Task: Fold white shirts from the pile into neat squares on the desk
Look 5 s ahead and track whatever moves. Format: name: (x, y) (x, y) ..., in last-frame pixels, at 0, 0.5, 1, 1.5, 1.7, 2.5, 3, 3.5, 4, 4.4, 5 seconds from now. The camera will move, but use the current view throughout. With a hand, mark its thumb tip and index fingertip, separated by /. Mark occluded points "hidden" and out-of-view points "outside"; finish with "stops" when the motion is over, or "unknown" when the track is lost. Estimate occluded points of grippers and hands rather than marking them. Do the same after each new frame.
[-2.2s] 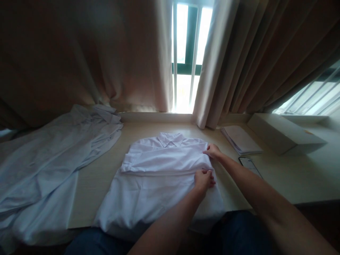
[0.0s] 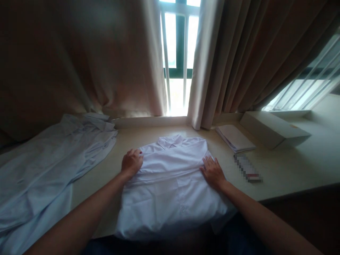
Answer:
white collared shirt: (171, 183) (173, 184) (174, 183) (172, 182) (172, 182) (174, 182) (180, 173) (179, 174) (178, 175) (183, 172) (187, 175)
left hand: (144, 157)/(144, 154) (156, 176)/(153, 164) (151, 175)/(144, 164) (150, 174)/(145, 164) (149, 174)/(145, 163) (147, 167)/(143, 161) (190, 137)/(190, 136) (191, 136)/(191, 135) (192, 139)/(194, 137) (205, 140)/(203, 138) (206, 140)/(205, 140)
right hand: (202, 167)/(203, 159) (163, 167)/(165, 158) (208, 165)/(216, 159) (196, 159)/(202, 151) (185, 152)/(189, 145) (214, 166)/(212, 165) (206, 140)/(207, 146) (209, 142)/(210, 143) (218, 163)/(216, 159) (218, 162)/(216, 160) (224, 165)/(221, 166)

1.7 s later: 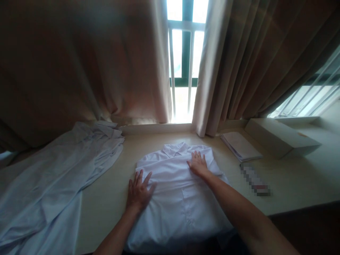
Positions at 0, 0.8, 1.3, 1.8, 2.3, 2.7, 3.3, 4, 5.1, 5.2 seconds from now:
white collared shirt: (178, 191) (180, 192) (185, 182) (185, 183) (184, 184) (189, 181) (192, 184) (187, 183) (184, 190) (187, 189)
left hand: (155, 183)/(151, 172) (153, 176)/(149, 170) (194, 145)/(195, 143) (196, 143)/(196, 142) (197, 147)/(199, 144) (209, 147)/(208, 146) (211, 147)/(209, 147) (199, 152)/(198, 149) (149, 170)/(145, 168) (149, 170)/(146, 169)
right hand: (190, 160)/(194, 153) (220, 175)/(217, 175) (211, 148)/(212, 153) (214, 150)/(215, 151) (223, 173)/(222, 168) (223, 171)/(221, 169) (230, 174)/(228, 176) (221, 173)/(220, 169) (239, 167)/(236, 162) (230, 167)/(228, 161)

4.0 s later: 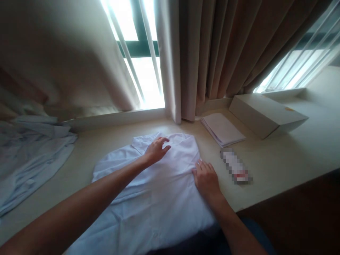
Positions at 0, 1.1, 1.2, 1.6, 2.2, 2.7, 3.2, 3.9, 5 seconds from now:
white collared shirt: (149, 190) (153, 194) (151, 196) (149, 197) (148, 197) (147, 198) (150, 194) (146, 199) (151, 194)
left hand: (168, 146)/(168, 142) (102, 177)/(99, 174) (101, 178)/(99, 176) (91, 177)/(95, 175) (94, 177)/(93, 178) (121, 177)/(120, 165) unknown
right hand: (195, 169)/(195, 163) (216, 159)/(213, 152) (205, 161)/(204, 152) (186, 171)/(189, 160) (178, 177)/(179, 164) (179, 177)/(182, 164) (178, 177)/(182, 164) (175, 176)/(179, 164) (181, 153)/(191, 144)

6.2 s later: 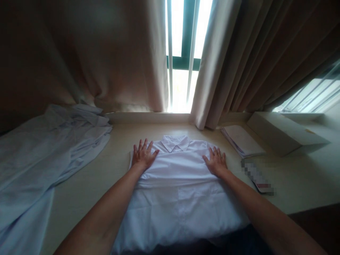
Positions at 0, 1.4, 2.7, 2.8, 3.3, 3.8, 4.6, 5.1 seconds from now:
white collared shirt: (176, 187) (175, 182) (171, 195) stops
right hand: (204, 155)/(210, 147) (199, 143)/(207, 137) (155, 192)/(156, 175) (154, 193)/(156, 175) (154, 192)/(156, 174) (207, 178)/(213, 166) (204, 166)/(210, 155) (208, 197)/(212, 179)

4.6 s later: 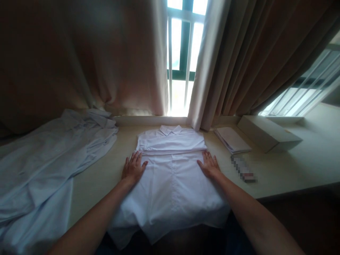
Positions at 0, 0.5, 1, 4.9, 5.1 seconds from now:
white collared shirt: (172, 172) (171, 178) (172, 184) (179, 233) (179, 237)
left hand: (147, 163)/(143, 154) (133, 207)/(130, 191) (122, 227)/(117, 229) outside outside
right hand: (199, 160)/(204, 152) (202, 183)/(206, 170) (228, 205)/(234, 204) outside outside

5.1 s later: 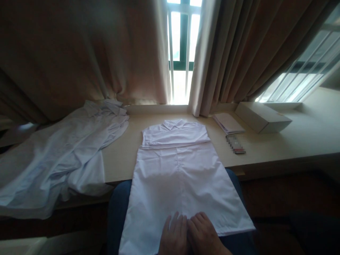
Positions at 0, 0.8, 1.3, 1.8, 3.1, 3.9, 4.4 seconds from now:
white collared shirt: (178, 171) (178, 171) (178, 167) (177, 155) (178, 142) (179, 157) (180, 155)
left hand: (185, 232)/(188, 221) (181, 235)/(189, 232) (178, 209)/(183, 209) (178, 165)/(175, 169) (172, 122)/(171, 123) (169, 132)/(170, 133) (172, 131)/(171, 131)
right hand: (190, 228)/(188, 230) (239, 225)/(230, 213) (237, 201)/(234, 197) (219, 157)/(218, 157) (196, 120)/(197, 122) (202, 130)/(202, 132) (200, 129)/(201, 131)

